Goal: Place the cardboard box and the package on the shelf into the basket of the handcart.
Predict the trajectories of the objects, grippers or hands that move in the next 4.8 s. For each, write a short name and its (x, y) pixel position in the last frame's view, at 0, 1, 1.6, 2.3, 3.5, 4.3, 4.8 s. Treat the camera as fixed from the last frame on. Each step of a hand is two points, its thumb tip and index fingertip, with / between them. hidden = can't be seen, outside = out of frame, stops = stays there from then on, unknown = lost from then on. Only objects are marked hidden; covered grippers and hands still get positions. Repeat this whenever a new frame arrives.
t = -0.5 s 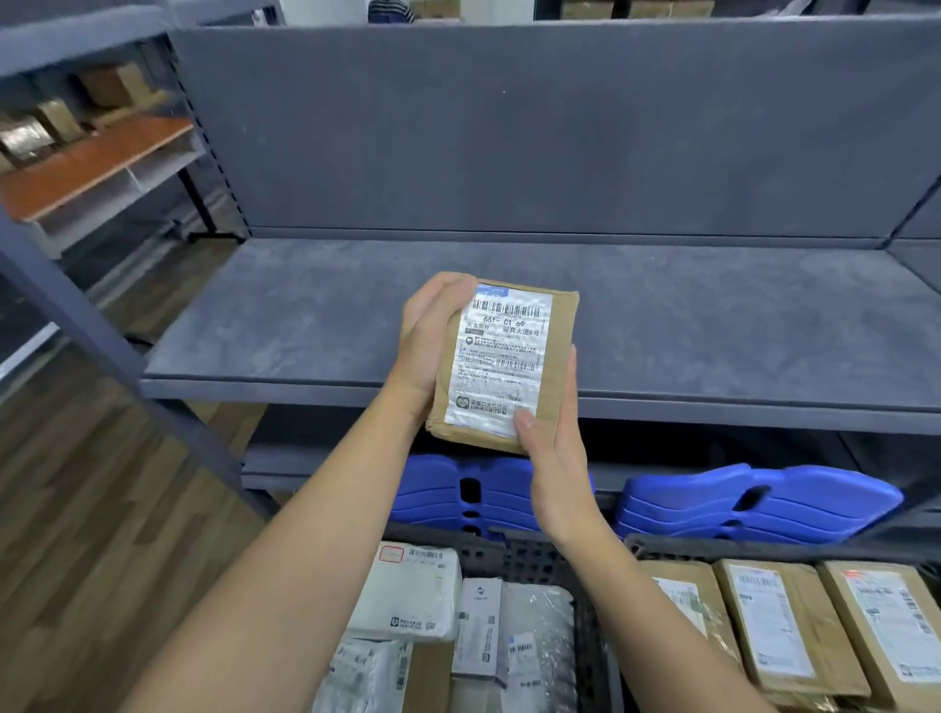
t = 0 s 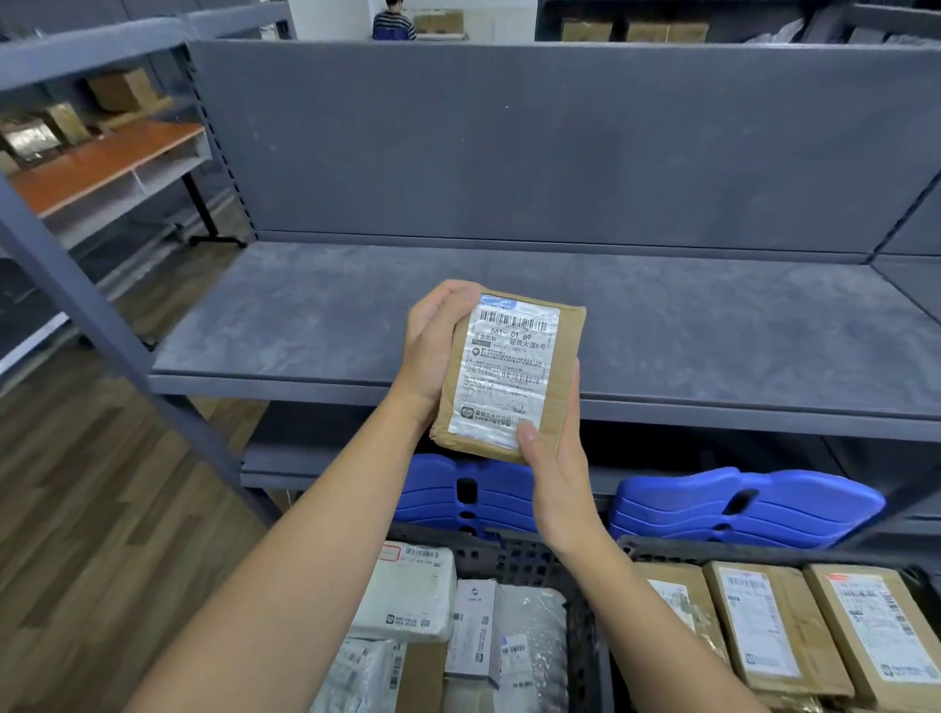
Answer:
small cardboard box with white and blue shipping label: (509, 373) (561, 400) (765, 694) outside outside outside outside
left hand: (476, 295)/(488, 308) (495, 358)/(487, 381) outside/(711, 596) outside/(713, 670) outside/(720, 696) outside/(716, 683) outside/(692, 686)
right hand: (517, 417)/(564, 358) (589, 423)/(592, 403) (789, 668)/(760, 640) outside/(777, 702) outside/(794, 692) outside/(792, 705) outside/(785, 707)

